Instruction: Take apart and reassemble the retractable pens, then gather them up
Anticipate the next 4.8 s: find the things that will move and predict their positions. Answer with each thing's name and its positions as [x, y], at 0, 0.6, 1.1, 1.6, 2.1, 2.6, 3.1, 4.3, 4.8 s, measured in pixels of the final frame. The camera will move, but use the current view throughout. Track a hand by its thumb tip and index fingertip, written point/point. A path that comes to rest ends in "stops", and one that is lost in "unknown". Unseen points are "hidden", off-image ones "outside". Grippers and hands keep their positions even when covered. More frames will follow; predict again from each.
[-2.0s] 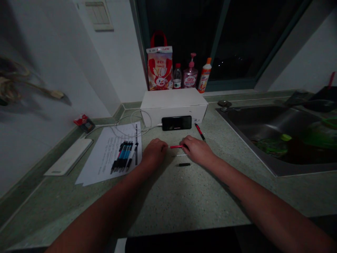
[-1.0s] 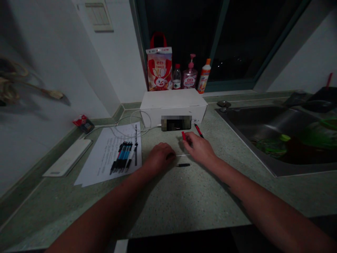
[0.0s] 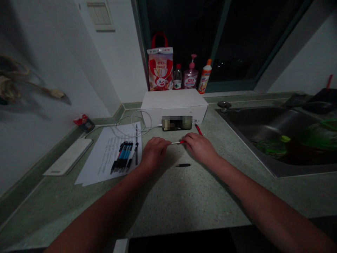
red retractable pen barrel: [182, 142] hidden hidden hidden [180, 148] [178, 149] [179, 149] [182, 147] [182, 147]
black pen grip section: [184, 165] [184, 165] [165, 143] [165, 144] [169, 149] [169, 150] [170, 151] [173, 147] [173, 147]
thin pen ink refill: [175, 143] [181, 137] [180, 139] [177, 142] hidden hidden hidden hidden hidden
left hand: [166, 145]/[171, 146] [183, 167]/[185, 161] [165, 144]/[169, 141] [166, 145]/[170, 143] [170, 149]/[172, 149] [168, 151]/[173, 150] [170, 152]/[173, 154] [171, 149]/[170, 147] [170, 147]/[170, 148]
right hand: [185, 144]/[182, 143] [189, 142]/[181, 136] [189, 143]/[181, 139] [186, 144]/[180, 142] [178, 150]/[176, 149] [177, 150]/[174, 150] [177, 152]/[175, 151] [178, 150]/[179, 149] [178, 150]/[179, 150]

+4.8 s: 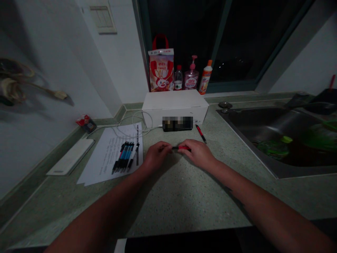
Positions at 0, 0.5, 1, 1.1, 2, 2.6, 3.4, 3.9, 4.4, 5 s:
red retractable pen barrel: [183, 148] [182, 147] [181, 149] [181, 149] [182, 142] [183, 144] [184, 145] [183, 146] [200, 130] [200, 131]
black pen grip section: [174, 148] [172, 147] [172, 149] [172, 149] [174, 148] [179, 154] [180, 156] [180, 156] [204, 137] [204, 138]
left hand: [171, 147]/[171, 148] [172, 150]/[172, 147] [170, 150]/[172, 150] [170, 150]/[172, 149] [172, 153]/[171, 151] [178, 161]/[176, 159] [179, 162]/[177, 161] [179, 162]/[177, 161] [175, 157]/[174, 156] [173, 155]/[174, 155]
right hand: [178, 150]/[179, 150] [178, 150]/[179, 150] [179, 150]/[178, 153] [179, 150]/[177, 153] [185, 138]/[188, 132] [184, 138]/[189, 131] [183, 138]/[187, 133] [182, 140]/[185, 130] [201, 129]/[200, 126] [205, 134]/[204, 132]

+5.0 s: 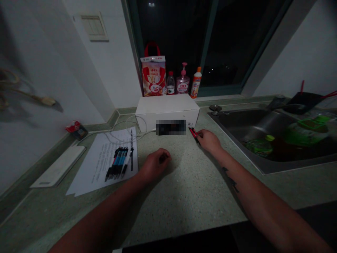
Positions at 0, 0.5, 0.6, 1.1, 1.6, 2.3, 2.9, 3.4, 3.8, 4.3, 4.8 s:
white retractable pen barrel: [128, 157] [128, 157] [132, 156] [152, 152] [170, 149] [172, 146] [175, 151] [176, 149] [177, 150] [179, 149] [185, 139]
black pen grip section: [124, 169] [124, 169] [130, 166] [156, 150] [160, 152] [159, 149] [163, 151] [164, 151] [166, 152] [165, 151] [158, 144]
left hand: [168, 158]/[169, 159] [157, 153]/[158, 152] [146, 150]/[145, 149] [152, 153]/[155, 153] [163, 154]/[166, 151] [161, 151]/[164, 150] [164, 153]/[166, 152] [165, 152]/[166, 153] [163, 150]/[163, 156] [164, 153]/[165, 150] [155, 145]/[156, 145]
right hand: [198, 136]/[198, 135] [198, 134]/[197, 134] [198, 134]/[197, 134] [187, 139]/[184, 139] [177, 144]/[180, 151] [178, 144]/[178, 143] [176, 147]/[177, 152] [175, 151]/[174, 151] [175, 151]/[172, 152] [178, 151]/[175, 150] [185, 141]/[183, 139]

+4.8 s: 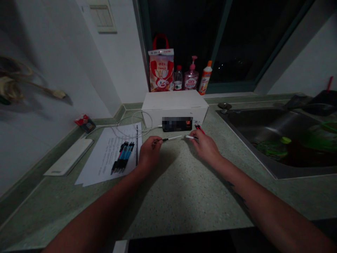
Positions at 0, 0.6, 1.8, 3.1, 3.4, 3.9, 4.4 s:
white retractable pen barrel: [191, 137] [184, 141] [180, 147] [179, 147] stops
black pen grip section: [163, 141] [179, 162] [177, 162] [178, 162] [172, 153] [166, 149] [168, 153]
thin pen ink refill: [175, 138] [190, 161] [187, 162] [188, 162] [183, 156] [175, 148] [177, 153]
left hand: [160, 142]/[161, 141] [176, 159]/[176, 156] [169, 153]/[172, 154] [179, 165]/[178, 164] [172, 156]/[173, 155] [164, 150]/[168, 150] [169, 154]/[171, 156]
right hand: [191, 139]/[189, 137] [183, 142]/[181, 141] [180, 149]/[178, 145] [180, 147]/[179, 145] [178, 153]/[177, 153] [185, 146]/[184, 147] [182, 151]/[181, 153]

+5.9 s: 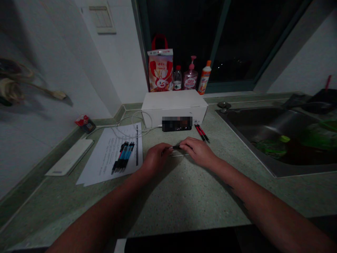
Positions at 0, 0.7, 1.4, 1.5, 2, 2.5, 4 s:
black pen grip section: [176, 148] [180, 147] [180, 148] [182, 147] [179, 161] [182, 159] [179, 149]
left hand: [170, 150]/[172, 151] [170, 151]/[172, 153] [171, 152]/[172, 154] [169, 150]/[171, 153] [158, 153]/[162, 155] [166, 157]/[169, 157] [172, 151]/[174, 150]
right hand: [181, 146]/[179, 149] [178, 150]/[175, 146] [179, 150]/[177, 149] [181, 149]/[179, 148] [178, 167]/[175, 165] [181, 161]/[181, 161] [181, 152]/[181, 150]

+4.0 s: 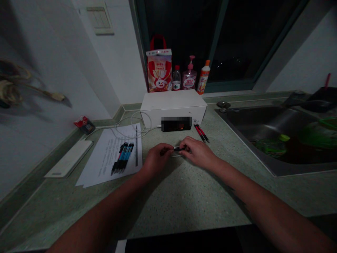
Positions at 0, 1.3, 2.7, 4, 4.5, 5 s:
black pen grip section: [178, 149] [177, 147] [183, 163] stops
left hand: [171, 151]/[173, 150] [171, 149]/[171, 148] [175, 164]/[177, 163] [171, 156]/[173, 159] [167, 151]/[170, 153] [167, 150]/[169, 152]

